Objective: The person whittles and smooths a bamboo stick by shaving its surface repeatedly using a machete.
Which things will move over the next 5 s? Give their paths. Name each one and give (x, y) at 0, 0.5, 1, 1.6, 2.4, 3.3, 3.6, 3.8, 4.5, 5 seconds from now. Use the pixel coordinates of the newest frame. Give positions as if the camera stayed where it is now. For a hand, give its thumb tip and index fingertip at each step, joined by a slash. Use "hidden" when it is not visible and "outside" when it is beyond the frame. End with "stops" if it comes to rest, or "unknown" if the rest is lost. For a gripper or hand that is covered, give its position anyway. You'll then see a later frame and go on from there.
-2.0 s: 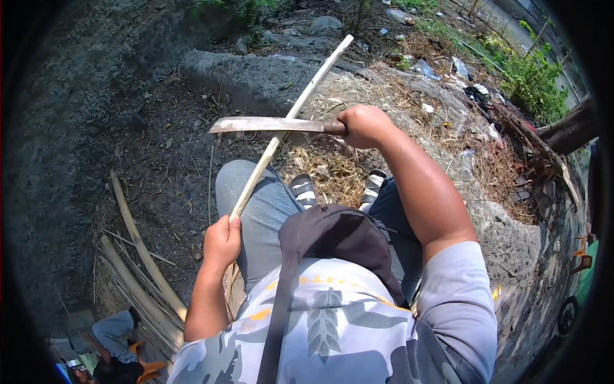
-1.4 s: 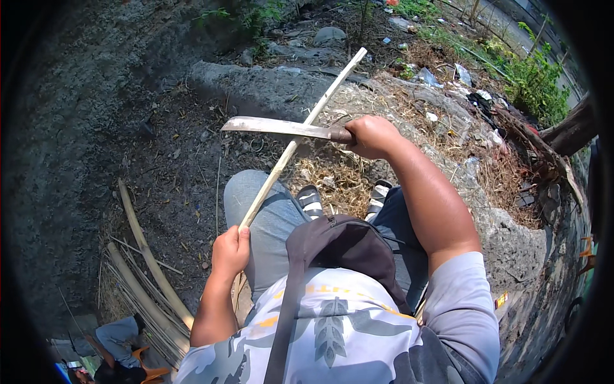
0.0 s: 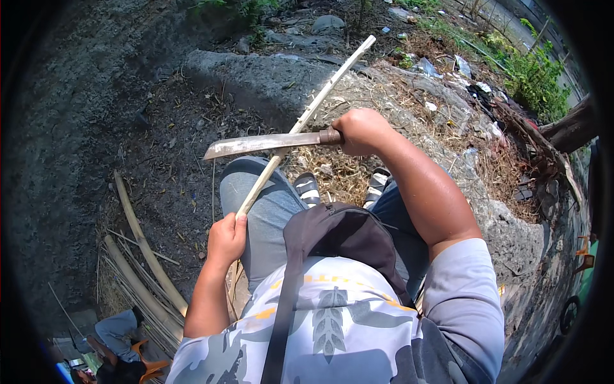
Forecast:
machete with brown handle: (283, 140) (278, 146) (282, 123) (278, 146) (277, 139) (299, 108) (302, 97) (325, 84) (334, 83) (290, 128)
thin pale bamboo stick: (288, 142) (283, 140) (277, 134) (279, 135) (276, 131) (283, 134) (284, 130) (289, 137) (289, 137) (295, 146)
right hand: (350, 143)/(343, 139) (339, 150)/(337, 146) (347, 137)/(344, 129) (335, 155)/(339, 142) (338, 135)/(342, 128) (350, 136)/(353, 126) (356, 126)/(357, 116) (360, 122)/(367, 114) (364, 118)/(378, 112) (337, 154)/(348, 139)

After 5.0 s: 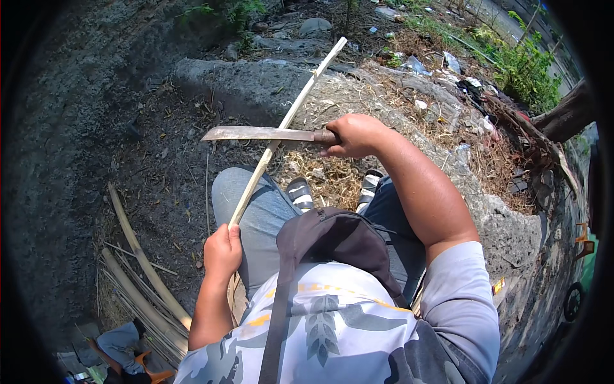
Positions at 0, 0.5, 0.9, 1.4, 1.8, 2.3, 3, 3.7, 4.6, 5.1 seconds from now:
machete with brown handle: (278, 133) (290, 140) (276, 136) (288, 110) (279, 123) (267, 152) (268, 153) (269, 141) (308, 87) (290, 101)
thin pale bamboo stick: (285, 151) (291, 160) (270, 151) (265, 145) (264, 144) (266, 142) stops
right hand: (326, 157)/(337, 141) (333, 158)/(343, 142) (327, 154)/(337, 137) (337, 137)/(344, 125) (338, 141)/(340, 130) (336, 150)/(330, 140) (336, 147)/(331, 138) (336, 147)/(330, 138) (359, 121)/(358, 117) (351, 125)/(348, 119)

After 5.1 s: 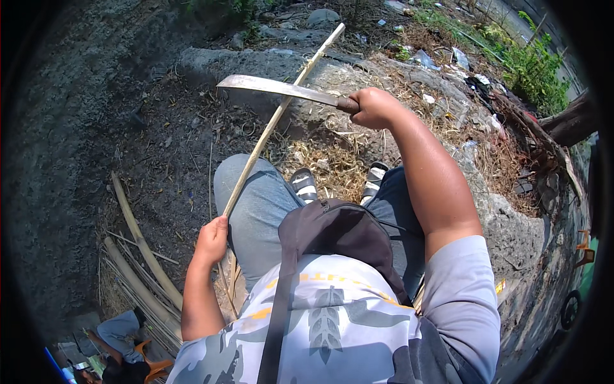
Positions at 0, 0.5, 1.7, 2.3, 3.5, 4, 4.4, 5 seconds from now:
machete with brown handle: (296, 91) (282, 123) (299, 82) (299, 78) (305, 85) (285, 106) (279, 120) (268, 123)
right hand: (358, 117)/(354, 112) (349, 136)/(345, 127) (351, 117)/(349, 110) (354, 113)/(354, 106) (354, 117)/(363, 106) (338, 128)/(349, 114) (337, 133)/(346, 120) (335, 128)/(334, 119)

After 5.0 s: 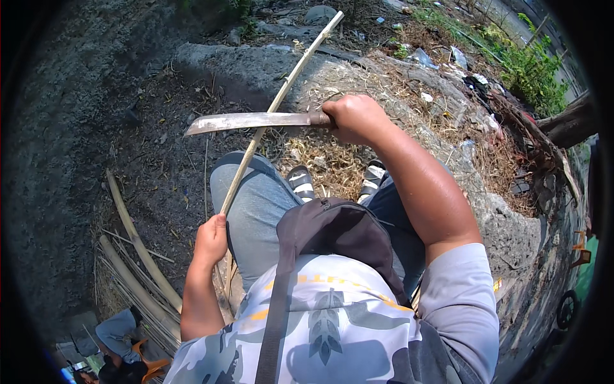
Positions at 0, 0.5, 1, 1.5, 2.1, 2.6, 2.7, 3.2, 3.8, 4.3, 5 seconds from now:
machete with brown handle: (268, 119) (278, 110) (296, 82) (307, 77) (318, 66) (294, 98) (306, 79) (314, 70) (343, 52) (342, 48) (322, 68)
thin pale bamboo stick: (264, 126) (267, 123) (269, 124) (269, 123) (274, 124) (271, 124) (272, 122) (273, 120) (277, 122) (275, 120) (274, 114)
right hand: (336, 125)/(335, 116) (345, 125)/(341, 115) (352, 114)/(349, 107) (365, 109)/(361, 102) (368, 103)/(367, 97) (358, 116)/(357, 108) (370, 106)/(369, 99) (365, 106)/(365, 100) (379, 96)/(386, 91) (366, 100)/(374, 98) (371, 101)/(376, 93)

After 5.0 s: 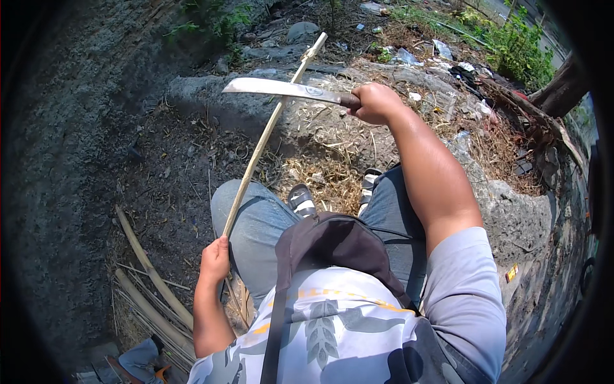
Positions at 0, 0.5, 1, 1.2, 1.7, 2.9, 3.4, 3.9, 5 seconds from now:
machete with brown handle: (299, 90) (313, 84) (329, 65) (345, 73) (330, 72) (364, 36) (357, 35) (393, 84) (350, 75)
thin pale bamboo stick: (263, 141) (268, 144) (270, 147) (278, 152) (274, 144) (275, 137) (273, 139) (242, 153) (225, 141)
left hand: (224, 236)/(228, 248) (225, 233)/(227, 246) (227, 235)/(226, 247) (229, 234)/(225, 248) (229, 234)/(226, 249) (227, 234)/(226, 246) (226, 234)/(226, 245) (208, 229)/(206, 246) (202, 233)/(206, 251)
right hand: (351, 113)/(354, 105) (356, 123)/(362, 116) (374, 105)/(373, 101) (382, 109)/(383, 104) (362, 115)/(370, 110) (382, 92)/(384, 89) (376, 89)/(380, 85) (384, 108)/(390, 113) (375, 112)/(385, 105)

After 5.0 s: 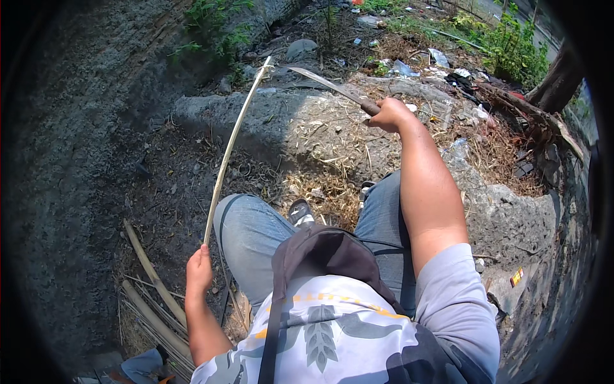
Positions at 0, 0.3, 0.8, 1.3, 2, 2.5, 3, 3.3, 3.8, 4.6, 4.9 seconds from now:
machete with brown handle: (341, 90) (318, 111) (353, 90) (339, 99) (331, 102) (273, 110) (310, 74) (247, 125) (262, 114) (250, 140) (253, 141)
thin pale bamboo stick: (225, 158) (244, 159) (225, 169) (227, 166) (207, 173) (221, 141) (214, 149) (237, 137) (251, 141) (265, 148) (263, 149)
left hand: (204, 244)/(209, 262) (209, 248)/(214, 264) (197, 257)/(202, 274) (201, 254)/(207, 269) (202, 254)/(209, 267) (211, 229)/(219, 245) (209, 232)/(217, 249) (230, 216)/(231, 230) (252, 224)/(242, 236) (259, 232)/(248, 241) (260, 235)/(248, 244)
right hand: (366, 125)/(376, 117) (356, 138)/(363, 127) (361, 122)/(374, 126) (356, 130)/(369, 133) (361, 133)/(372, 125) (322, 138)/(328, 126) (340, 116)/(350, 109) (318, 140)/(315, 128) (325, 137)/(320, 129) (320, 145)/(312, 138) (320, 148)/(313, 140)

